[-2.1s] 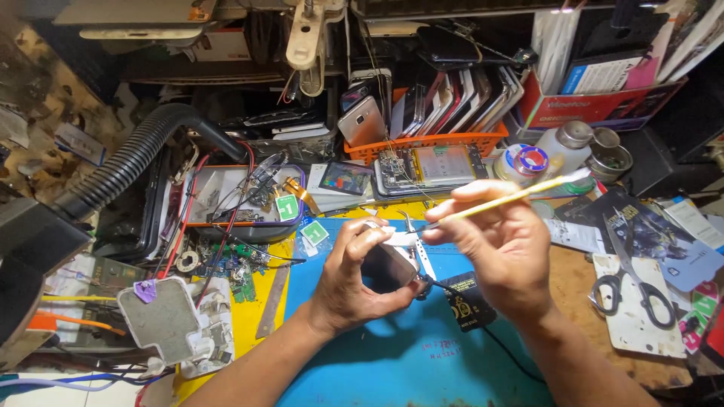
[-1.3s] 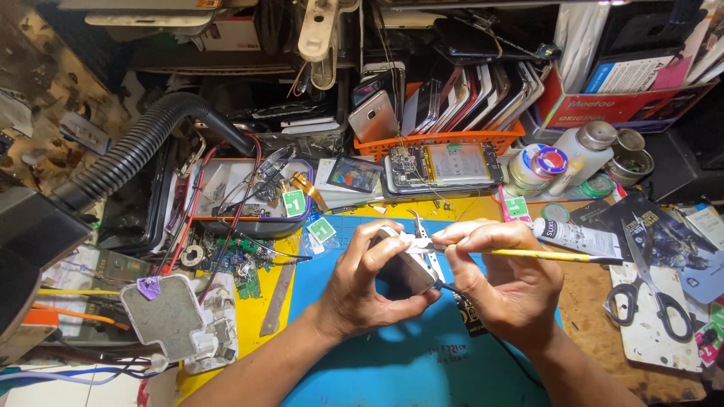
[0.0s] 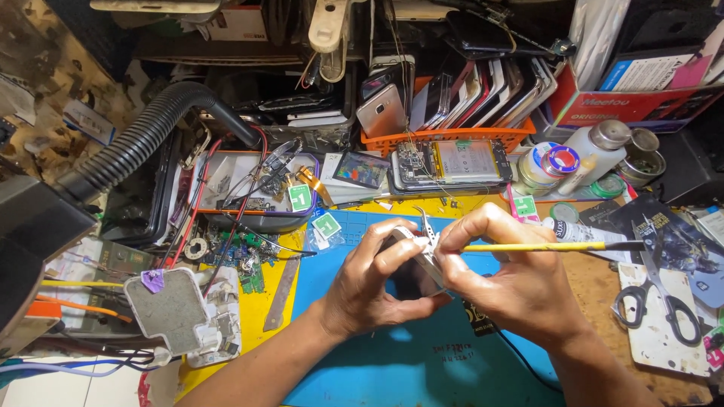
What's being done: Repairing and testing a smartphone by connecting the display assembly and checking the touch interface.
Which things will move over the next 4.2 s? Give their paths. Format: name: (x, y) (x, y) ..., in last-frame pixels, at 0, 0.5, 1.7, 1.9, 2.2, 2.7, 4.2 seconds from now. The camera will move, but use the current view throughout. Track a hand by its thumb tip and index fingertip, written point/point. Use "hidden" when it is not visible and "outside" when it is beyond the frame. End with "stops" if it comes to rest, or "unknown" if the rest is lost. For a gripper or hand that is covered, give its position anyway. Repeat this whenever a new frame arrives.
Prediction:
gold smartphone: (412, 271) (413, 270) (401, 242) stops
thin yellow paintbrush: (536, 246) (542, 258) (506, 226) (508, 227) (510, 232) (515, 239) (511, 243)
small white wipe: (422, 243) (421, 242) (422, 228) (422, 230) (423, 231) (421, 230) (419, 224)
left hand: (444, 299)/(418, 245) (444, 298)/(417, 243) (419, 264)/(407, 199) (418, 265)/(408, 202) (419, 267)/(409, 206) (418, 264)/(420, 225) (417, 266)/(423, 225)
right hand: (449, 254)/(449, 255) (442, 249)/(452, 245) (435, 234)/(442, 219) (433, 238)/(440, 224) (430, 239)/(440, 228) (435, 236)/(445, 228) (427, 241)/(438, 233)

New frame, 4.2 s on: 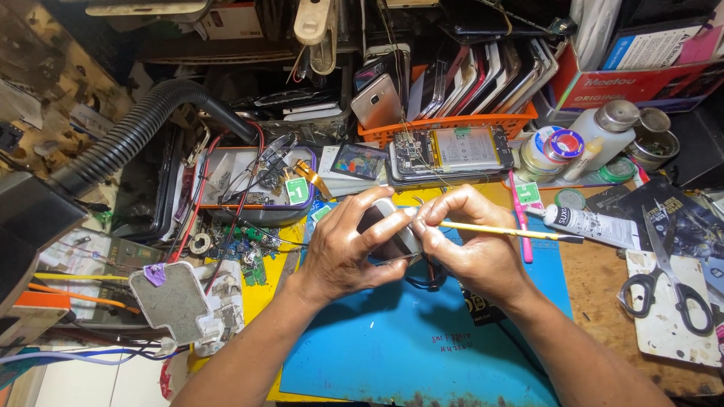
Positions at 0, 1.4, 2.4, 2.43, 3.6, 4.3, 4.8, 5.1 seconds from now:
gold smartphone: (393, 233) (393, 234) (390, 250) (388, 249) (389, 260) (391, 262) (390, 262) (388, 255)
thin yellow paintbrush: (502, 231) (516, 221) (462, 237) (462, 237) hidden hidden hidden hidden
pink toothbrush: (521, 218) (521, 218) (543, 202) (543, 202) (445, 222) (450, 231) (449, 225) (452, 240)
small white wipe: (412, 215) (432, 216) (514, 265) (514, 265) hidden hidden hidden hidden
left hand: (412, 256)/(413, 215) (411, 257)/(394, 192) (411, 284)/(391, 204) (409, 282)/(390, 203) (408, 291)/(405, 204) (406, 292)/(405, 207) (409, 293)/(406, 207) (404, 288)/(398, 201)
right hand: (421, 231)/(431, 223) (437, 214)/(439, 203) (532, 208)/(537, 178) (535, 208)/(537, 179) (427, 210)/(436, 236) (425, 216)/(435, 246) (427, 208)/(425, 227) (427, 224)/(434, 248)

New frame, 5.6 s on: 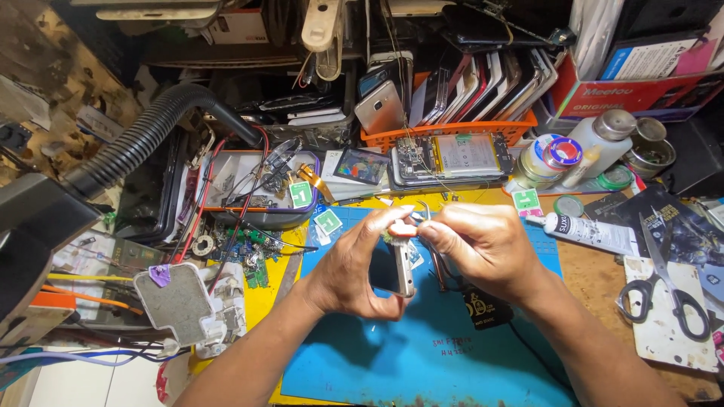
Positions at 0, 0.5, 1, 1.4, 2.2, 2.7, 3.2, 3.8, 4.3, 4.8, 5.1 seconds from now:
gold smartphone: (394, 265) (394, 264) (396, 265) (390, 256) (393, 262) (391, 260) (388, 247) (385, 247) (390, 254) (390, 253) (392, 261)
pink toothbrush: (457, 235) (459, 231) (459, 234) (461, 249) (460, 236) (459, 239) (465, 261) (458, 240) (456, 250) (454, 253) (460, 237)
left hand: (411, 294)/(408, 207) (409, 294)/(409, 207) (410, 293)/(411, 209) (407, 292)/(402, 202) (411, 293)/(407, 211) (410, 292)/(406, 211) (404, 287)/(399, 204) (403, 282)/(394, 201) (406, 288)/(401, 206) (405, 290)/(400, 206) (408, 291)/(406, 209)
right hand: (431, 219)/(433, 247) (434, 214)/(432, 240) (431, 220)/(433, 246) (428, 240)/(426, 256) (429, 223)/(430, 241) (427, 230)/(429, 243) (428, 258)/(433, 274) (428, 227)/(432, 246) (428, 236)/(442, 263) (424, 241)/(434, 266) (432, 226)/(432, 243)

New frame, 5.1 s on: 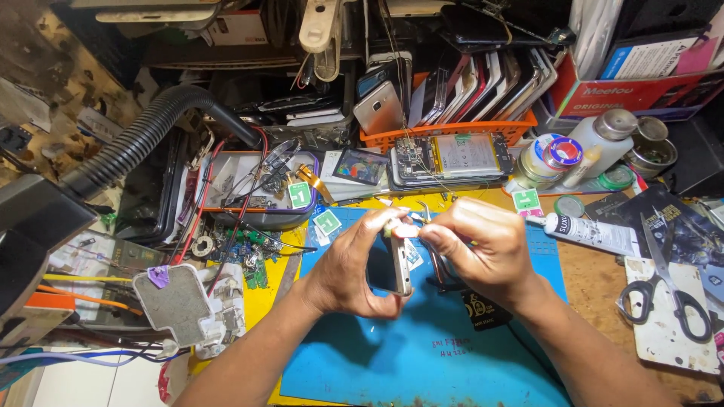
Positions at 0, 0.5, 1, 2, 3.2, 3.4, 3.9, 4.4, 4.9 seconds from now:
gold smartphone: (390, 261) (390, 261) (390, 260) (392, 261) (382, 244) (380, 244) (379, 240) (390, 240) (394, 245)
thin yellow paintbrush: hidden hidden hidden hidden (460, 237) (460, 237) (462, 223) (514, 195) (512, 238)
pink toothbrush: (458, 236) (466, 236) (468, 234) (459, 236) (499, 221) (502, 227) (506, 231) (514, 237) (514, 237)
left hand: (406, 290)/(404, 209) (407, 293)/(402, 211) (409, 294)/(404, 212) (408, 295)/(406, 203) (403, 274)/(392, 205) (406, 274)/(393, 202) (406, 273)/(380, 189) (413, 263)/(384, 197) (412, 262)/(392, 202)
right hand: (430, 225)/(430, 243) (434, 226)/(435, 240) (437, 223)/(437, 236) (435, 224)/(437, 249) (485, 214)/(483, 216) (486, 222)/(485, 217) (461, 226)/(465, 221) (449, 221)/(445, 205) (435, 247)/(450, 236)

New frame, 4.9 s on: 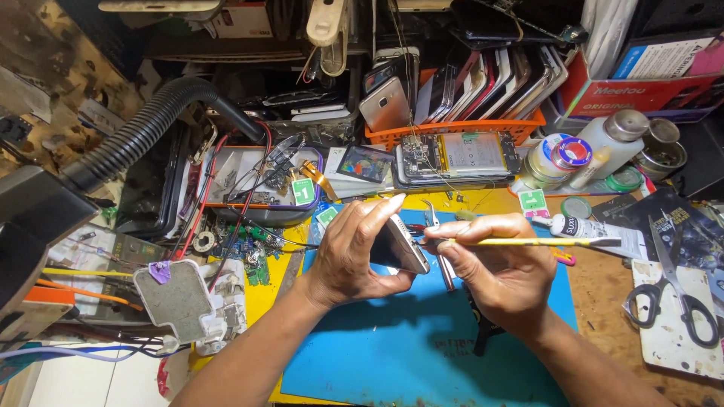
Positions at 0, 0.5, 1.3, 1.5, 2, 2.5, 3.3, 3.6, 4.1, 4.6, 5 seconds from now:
gold smartphone: (400, 245) (402, 246) (405, 248) (406, 249) (407, 246) (408, 246) (408, 247) (409, 248) (411, 255) stops
thin yellow paintbrush: (523, 241) (529, 268) (533, 276) (526, 277) (520, 272) (524, 238) (522, 269) (522, 268) (545, 271) (528, 276) (538, 262)
left hand: (418, 263)/(399, 202) (411, 258)/(394, 203) (413, 262)/(400, 207) (416, 264)/(402, 207) (412, 256)/(405, 209) (417, 261)/(411, 213) stops
right hand: (443, 248)/(459, 238) (446, 256)/(464, 246) (439, 259)/(460, 251) (437, 261)/(456, 254) (435, 252)/(444, 247) (439, 251)/(449, 246) (430, 256)/(440, 255) (430, 254)/(440, 255) (447, 254)/(470, 239) (435, 258)/(450, 249) (443, 250)/(462, 241)

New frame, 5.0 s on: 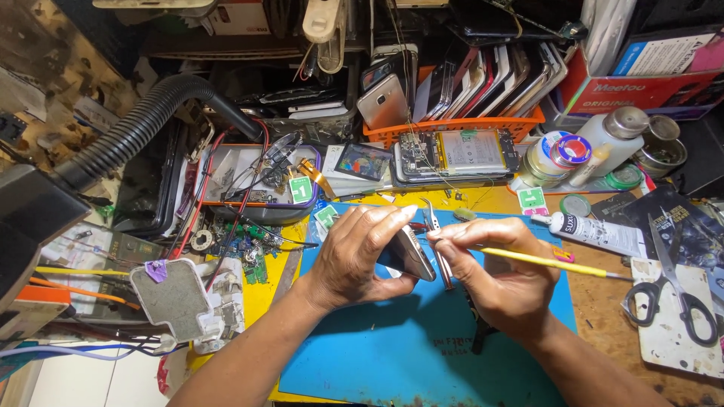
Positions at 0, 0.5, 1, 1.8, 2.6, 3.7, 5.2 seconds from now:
gold smartphone: (409, 253) (411, 254) (412, 254) (404, 246) (407, 241) (366, 209) (321, 190)
thin yellow paintbrush: (536, 260) (527, 265) (528, 268) (526, 213) (440, 228) (416, 211) (416, 211)
left hand: (417, 266)/(408, 214) (421, 269)/(409, 217) (420, 267)/(411, 216) (413, 262)/(400, 206) (413, 255)/(401, 198) (358, 201)/(350, 160) (304, 172)/(323, 159)
right hand: (440, 249)/(460, 239) (431, 255)/(448, 245) (438, 251)/(453, 242) (460, 222)/(464, 205) (451, 216)/(436, 226) (400, 257)/(394, 237) (410, 246)/(408, 243)

